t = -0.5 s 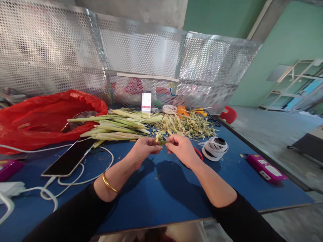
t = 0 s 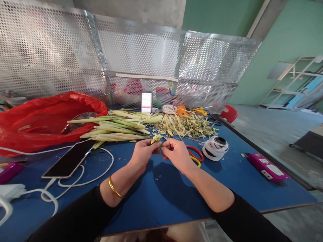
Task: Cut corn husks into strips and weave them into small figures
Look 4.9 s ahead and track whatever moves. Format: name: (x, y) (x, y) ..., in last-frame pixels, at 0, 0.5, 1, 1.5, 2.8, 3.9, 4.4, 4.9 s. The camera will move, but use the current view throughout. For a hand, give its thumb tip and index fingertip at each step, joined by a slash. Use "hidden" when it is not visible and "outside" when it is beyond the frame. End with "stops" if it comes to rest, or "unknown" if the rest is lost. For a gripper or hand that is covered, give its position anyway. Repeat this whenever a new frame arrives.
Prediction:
small woven corn husk figure: (157, 141) (157, 140) (159, 143) (163, 146) (166, 148) (164, 147) (164, 148) (160, 143)
left hand: (164, 143)/(160, 147) (163, 142)/(158, 147) (165, 145)/(161, 149) (165, 150)/(163, 156) (167, 146)/(168, 151) (166, 151)/(164, 157) (168, 148)/(165, 149) (160, 142)/(160, 143)
right hand: (161, 149)/(163, 150) (161, 145)/(162, 150) (167, 138)/(169, 139) (162, 146)/(164, 143) (166, 143)/(166, 141) (163, 145)/(166, 144) (164, 142)/(165, 139) (163, 148)/(164, 152)

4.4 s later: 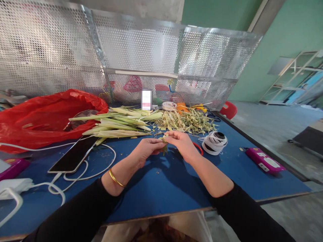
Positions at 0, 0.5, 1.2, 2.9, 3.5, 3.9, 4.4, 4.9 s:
small woven corn husk figure: (165, 143) (161, 138) stops
left hand: (168, 143)/(166, 144) (161, 137)/(160, 138) (165, 140)/(162, 140) (164, 139)/(162, 139) (165, 138)/(163, 141) (166, 139)/(163, 142) (165, 140)/(163, 140) (166, 143)/(162, 140)
right hand: (165, 137)/(165, 135) (163, 143)/(165, 147) (167, 144)/(168, 147) (167, 139)/(167, 146) (166, 142)/(167, 148) (167, 140)/(168, 147) (162, 143)/(165, 147) (164, 146)/(167, 150)

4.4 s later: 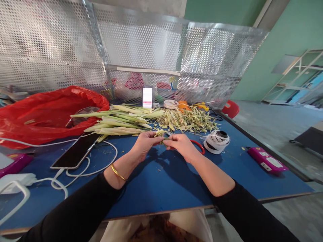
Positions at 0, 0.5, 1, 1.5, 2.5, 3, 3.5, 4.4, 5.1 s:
small woven corn husk figure: (160, 137) (163, 138) (163, 137) (166, 143) (166, 141) (165, 142) (167, 141) (163, 138) hidden
left hand: (167, 138)/(165, 138) (168, 140)/(164, 138) (165, 139)/(164, 138) (169, 143)/(168, 143) (170, 143)/(168, 145) (170, 141)/(168, 144) (170, 140)/(168, 143) (166, 135)/(165, 138) (166, 136)/(167, 139)
right hand: (164, 141)/(167, 145) (166, 144)/(169, 148) (165, 141)/(167, 146) (167, 136)/(168, 131) (165, 137)/(166, 135) (166, 136)/(166, 135) (169, 131)/(167, 133) (166, 140)/(165, 141) unknown

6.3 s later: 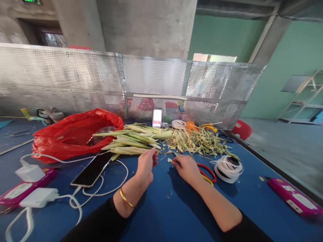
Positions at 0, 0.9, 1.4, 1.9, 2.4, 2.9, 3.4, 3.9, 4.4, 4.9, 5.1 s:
long pale green corn husk: hidden hidden (111, 134) (163, 159) (166, 158) (163, 158) (163, 155) (167, 163) (165, 167) (170, 165) (169, 164)
thin corn husk strip: hidden hidden hidden hidden hidden hidden hidden (177, 150) (195, 140) hidden hidden
left hand: (157, 148)/(157, 153) (137, 129)/(138, 129) (122, 128)/(123, 129) (160, 145)/(161, 142) (168, 156)/(167, 157) (166, 157)/(165, 158) (167, 158)/(167, 159) (169, 165)/(169, 165) (166, 167)/(167, 166) (168, 165)/(170, 168) (167, 163)/(168, 167)
right hand: (174, 162)/(173, 165) (173, 167)/(172, 169) (174, 167)/(172, 168) (172, 158)/(171, 164) (165, 167)/(168, 169) (169, 166)/(171, 172) (173, 160)/(174, 166) (184, 150)/(184, 153) (201, 141)/(202, 143) (173, 157)/(176, 164) (175, 158)/(177, 165)

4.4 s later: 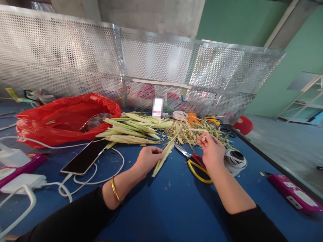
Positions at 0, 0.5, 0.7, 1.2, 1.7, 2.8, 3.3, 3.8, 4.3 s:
long pale green corn husk: (164, 158) (169, 156) (167, 155) (160, 149) (165, 159) (165, 156) (168, 157) (167, 159) (177, 169)
narrow pale corn husk strip: hidden hidden hidden (175, 151) (170, 154) (126, 130) stops
left hand: (164, 158)/(165, 158) (167, 157)/(168, 160) (165, 154)/(166, 158) (161, 148)/(160, 152) (170, 153)/(169, 158) (169, 150)/(162, 153) (169, 150)/(166, 155) (164, 144)/(160, 149) (169, 148)/(167, 154)
right hand: (204, 133)/(204, 135) (172, 148)/(175, 156) (174, 149)/(176, 156) (180, 143)/(180, 149) (172, 148)/(172, 153) (169, 162)/(167, 162) (169, 155)/(169, 154) (167, 158)/(168, 160) (171, 152)/(171, 159)

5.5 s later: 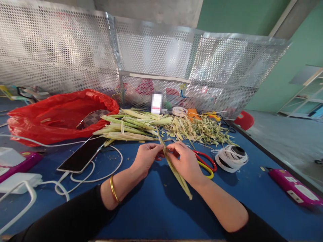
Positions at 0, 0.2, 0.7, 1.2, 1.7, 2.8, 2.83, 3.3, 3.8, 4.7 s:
long pale green corn husk: (174, 168) (176, 168) (178, 167) (175, 158) (163, 163) (148, 162) (148, 162) (160, 156) (161, 143) (164, 142)
wide pale corn husk strip: hidden hidden hidden hidden (169, 151) (170, 134) (167, 135) hidden hidden hidden
left hand: (165, 145)/(166, 151) (166, 146)/(167, 152) (169, 145)/(168, 149) (168, 144)/(166, 149) (160, 140)/(158, 145) (150, 134)/(148, 139) (150, 134)/(148, 139) (156, 132)/(160, 139) (165, 143)/(162, 147) (167, 140)/(163, 148)
right hand: (169, 153)/(167, 151) (170, 153)/(170, 154) (169, 151)/(171, 155) (175, 144)/(177, 149) (170, 150)/(171, 151) (180, 138)/(179, 138) (178, 139)/(178, 138) (160, 158)/(163, 162) (165, 153)/(167, 155) (194, 153)/(194, 147)

